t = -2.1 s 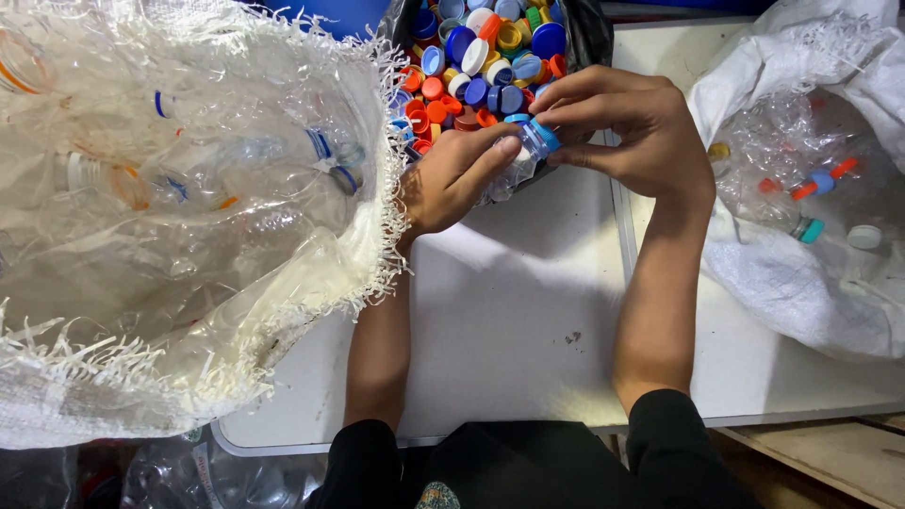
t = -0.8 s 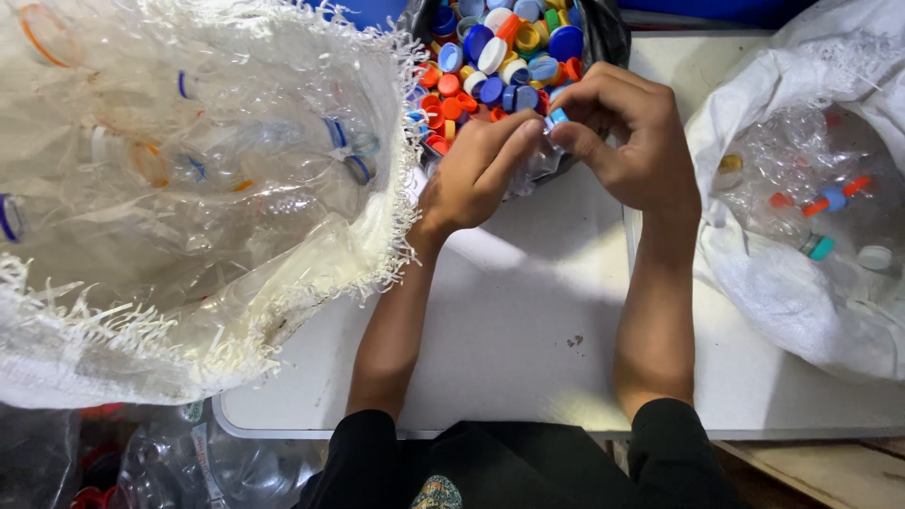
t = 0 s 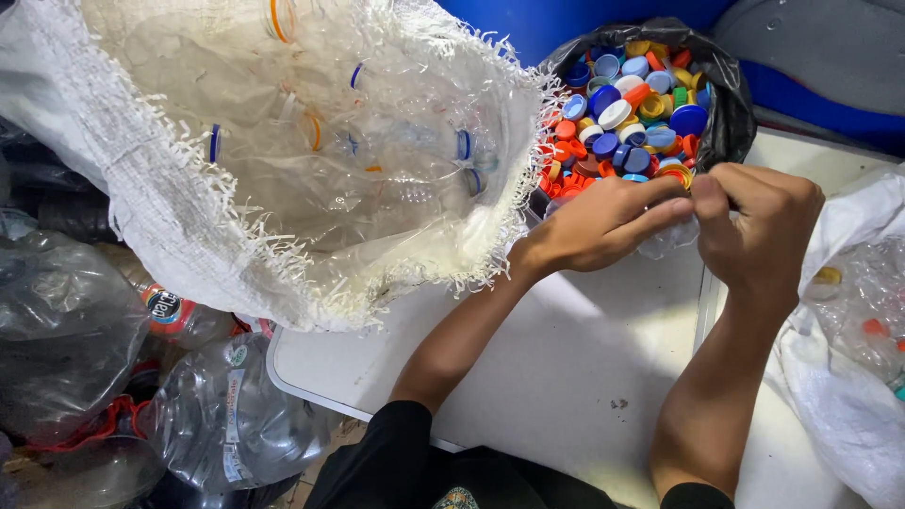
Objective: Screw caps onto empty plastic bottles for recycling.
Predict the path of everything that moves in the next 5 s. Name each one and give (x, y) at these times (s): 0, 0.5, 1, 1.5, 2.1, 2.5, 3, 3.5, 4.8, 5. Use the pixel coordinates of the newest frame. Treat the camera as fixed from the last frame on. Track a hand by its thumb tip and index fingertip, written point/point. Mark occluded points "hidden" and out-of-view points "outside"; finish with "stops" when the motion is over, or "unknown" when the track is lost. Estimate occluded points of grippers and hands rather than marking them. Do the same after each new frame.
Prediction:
crumpled clear plastic bottle: (665, 235) (617, 252) (636, 216) (639, 228) (647, 235) (698, 243) (692, 292) (702, 256) (728, 255) (715, 249)
light blue bottle cap: (683, 218) (688, 238) (687, 217) (686, 199) (704, 217) (784, 211) (821, 253) (805, 230) (837, 260) (813, 256)
left hand: (681, 209)/(676, 210) (650, 250)/(671, 241) (663, 242)/(658, 220) (668, 283)/(671, 193) (642, 262)/(671, 198) (641, 266)/(658, 220) (639, 343)/(675, 309) (678, 306)/(693, 259) (708, 296)/(707, 257) (700, 283)/(697, 263)
right hand: (707, 169)/(714, 202) (662, 242)/(697, 236) (671, 199)/(688, 222) (663, 195)/(703, 221) (677, 207)/(709, 216) (778, 209)/(782, 226) (849, 297)/(792, 274) (750, 224)/(743, 244) (797, 220)/(776, 224) (772, 219)/(755, 221)

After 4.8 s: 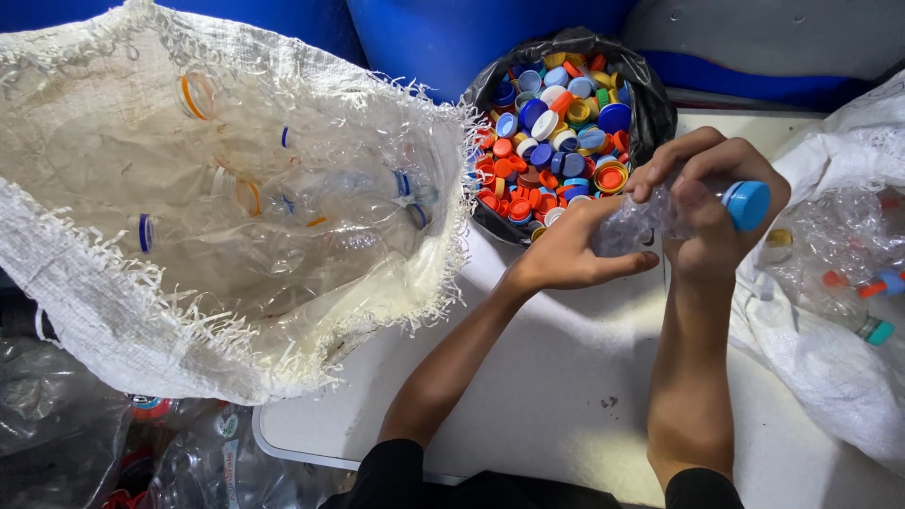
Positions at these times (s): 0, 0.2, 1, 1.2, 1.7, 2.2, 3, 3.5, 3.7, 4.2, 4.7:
crumpled clear plastic bottle: (653, 222) (640, 219) (649, 222) (646, 221) (614, 286) (631, 244) (643, 213) (625, 214) (632, 243) (635, 251) outside
light blue bottle cap: (749, 205) (725, 206) (735, 210) (731, 209) (698, 259) (687, 211) (718, 208) (701, 205) (715, 218) (692, 201) outside
left hand: (650, 264)/(643, 226) (641, 253)/(636, 233) (641, 258)/(633, 232) (639, 258)/(631, 238) (612, 298)/(622, 309) (639, 262)/(646, 249) (624, 247)/(628, 193) (603, 221)/(619, 198) (612, 229)/(643, 223) (643, 267)/(651, 260) (876, 330)/(884, 264)
right hand: (694, 179)/(684, 184) (670, 183)/(664, 186) (679, 185)/(671, 188) (678, 191)/(671, 193) (671, 302)/(665, 265) (642, 190)/(655, 199) (666, 203)/(702, 165) (643, 214)/(674, 169) (671, 247)/(687, 194) (669, 187)/(685, 201) outside

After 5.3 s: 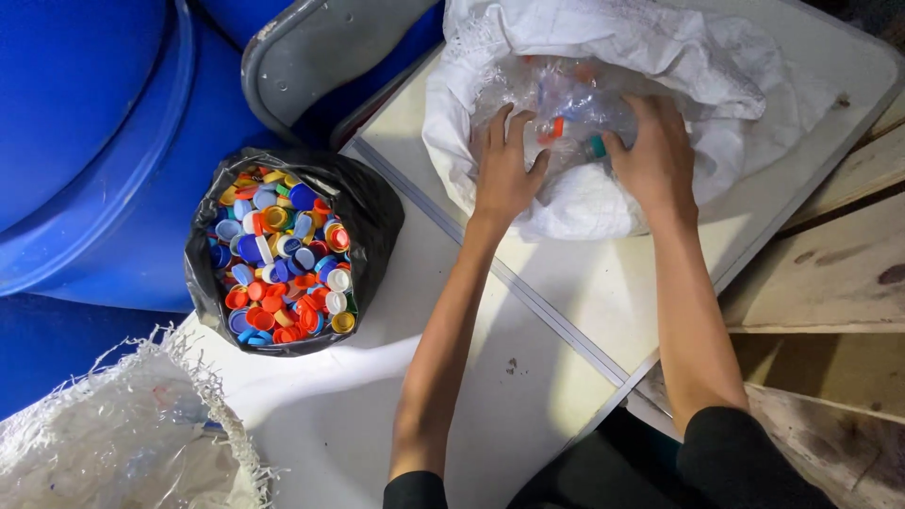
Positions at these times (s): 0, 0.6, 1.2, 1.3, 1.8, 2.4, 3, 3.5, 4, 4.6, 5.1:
small clear plastic bottle: hidden hidden hidden hidden outside (306, 404) (210, 349) (211, 354) hidden hidden hidden
left hand: (544, 156)/(532, 112) (410, 226)/(366, 187) outside outside outside (333, 422)/(256, 410) (257, 344)/(225, 339) (240, 356)/(208, 349) (248, 405)/(225, 397) (248, 427)/(230, 415) (240, 341)/(225, 327)
right hand: (602, 137)/(622, 100) (422, 187)/(408, 169) outside outside outside/(54, 498) (238, 316)/(251, 311) (234, 329)/(225, 325) (269, 347)/(256, 337) (253, 378)/(249, 373) (254, 395)/(254, 378) (261, 374)/(264, 361)

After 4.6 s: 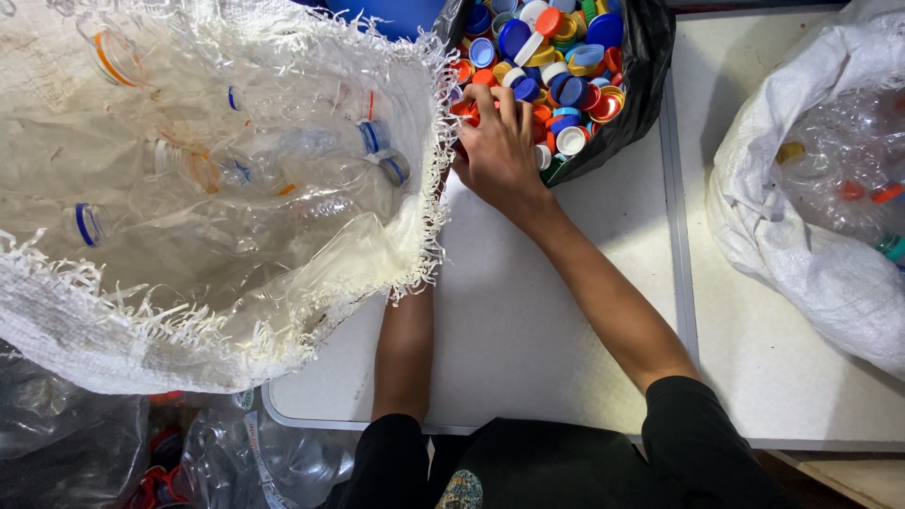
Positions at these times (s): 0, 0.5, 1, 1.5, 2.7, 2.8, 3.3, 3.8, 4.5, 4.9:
small clear plastic bottle: hidden hidden (474, 84) (508, 115) hidden hidden hidden (507, 119) (515, 147) (469, 95)
blue bottle cap: hidden hidden (524, 67) (540, 63) (571, 127) stops
blue bottle cap: hidden hidden hidden hidden hidden hidden (501, 116) (532, 76) (528, 112) (519, 101)
left hand: (415, 172)/(409, 148) (500, 101)/(494, 77) (489, 100)/(488, 82) (515, 132)/(512, 118) (500, 121)/(492, 107) (473, 145)/(466, 130) (518, 127)/(508, 106) (525, 133)/(513, 100) (527, 139)/(537, 135) (493, 114)/(485, 98)
right hand: (453, 154)/(466, 141) (472, 144)/(485, 136) (528, 69)/(534, 62) (556, 59)/(561, 49) (481, 158)/(483, 151) (483, 159)/(485, 155) (504, 136)/(513, 124) (538, 100)/(545, 77) (545, 119)/(538, 89) (599, 72)/(587, 40)

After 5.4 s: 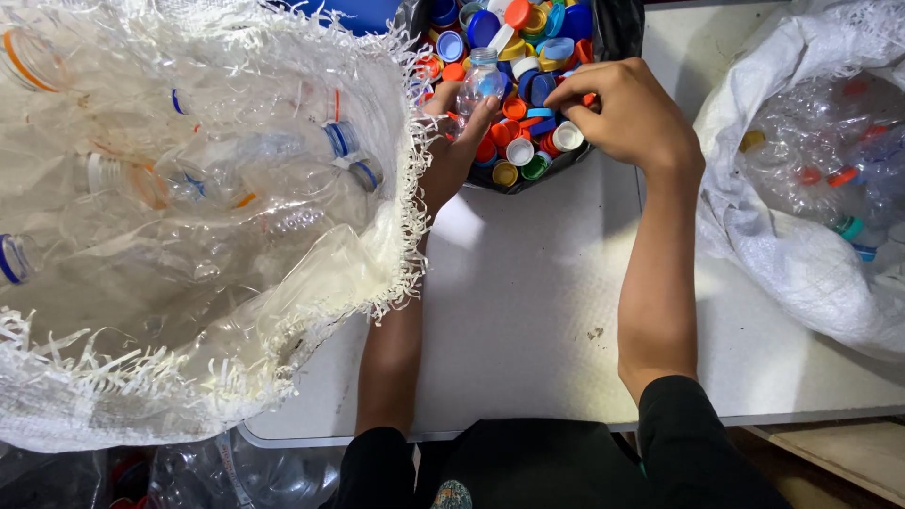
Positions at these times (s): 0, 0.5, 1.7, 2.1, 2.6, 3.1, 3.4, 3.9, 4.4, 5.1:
small clear plastic bottle: (470, 96) (477, 99) (493, 119) (492, 104) (488, 105) (498, 110) stops
turquoise bottle cap: hidden hidden (582, 33) (571, 57) (571, 57) hidden hidden hidden hidden hidden
left hand: (491, 100)/(476, 90) (495, 105)/(471, 96) (512, 135)/(490, 110) (509, 121)/(484, 87) (505, 125)/(480, 92) (513, 130)/(489, 95) (511, 131)/(486, 97) (517, 134)/(492, 102) (517, 134)/(494, 103) (513, 132)/(487, 99)
right hand: (568, 105)/(552, 95) (550, 125)/(542, 112) (579, 66)/(571, 27) (584, 62)/(574, 28) (598, 74)/(590, 25) (600, 46)/(605, 25) (610, 74)/(610, 14) (606, 61)/(599, 51) (593, 69)/(596, 43) (586, 54)/(594, 30)

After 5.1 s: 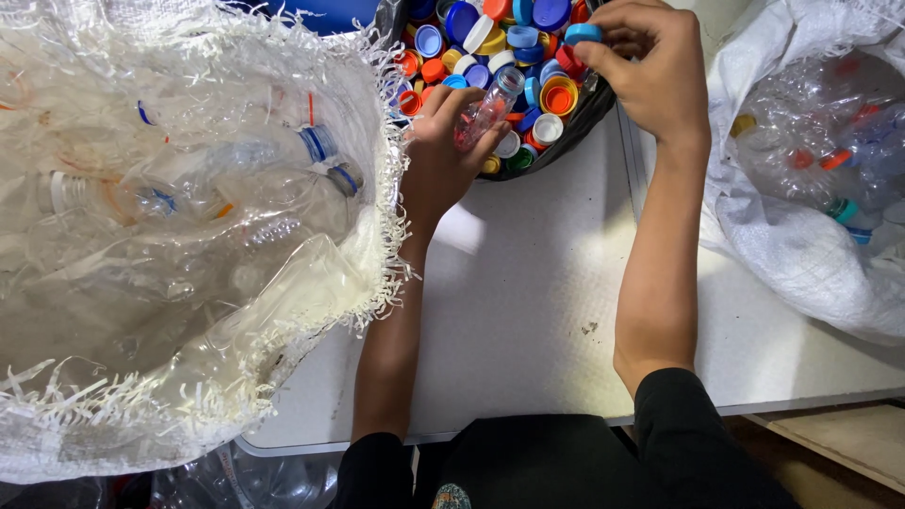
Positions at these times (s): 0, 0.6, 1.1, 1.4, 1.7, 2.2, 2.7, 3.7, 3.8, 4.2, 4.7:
small clear plastic bottle: (488, 107) (485, 110) (474, 94) (480, 91) (511, 111) (488, 101) (491, 99) (495, 109) (499, 109) (497, 109) (474, 99)
sky blue bottle cap: (583, 34) (515, 71) (537, 32) stops
white bottle cap: (547, 127) (547, 127) (547, 127) (547, 80) (539, 67) hidden hidden hidden hidden hidden hidden
left hand: (506, 128)/(478, 95) (505, 127)/(485, 87) (494, 116)/(465, 81) (499, 108)/(480, 89) (525, 127)/(522, 126) (502, 116)/(489, 123) (503, 118)/(498, 104) (511, 126)/(503, 117) (511, 127)/(502, 116) (510, 127)/(501, 116) (490, 115)/(480, 98)
right hand: (577, 45)/(585, 21) (522, 97)/(509, 52) (555, 75)/(550, 34) (548, 106)/(542, 68) (559, 72)/(556, 41) (558, 133)/(537, 96) (556, 130)/(533, 103) (558, 137)/(546, 97) (554, 137)/(545, 96) (565, 106)/(554, 87) (544, 109)/(523, 88)

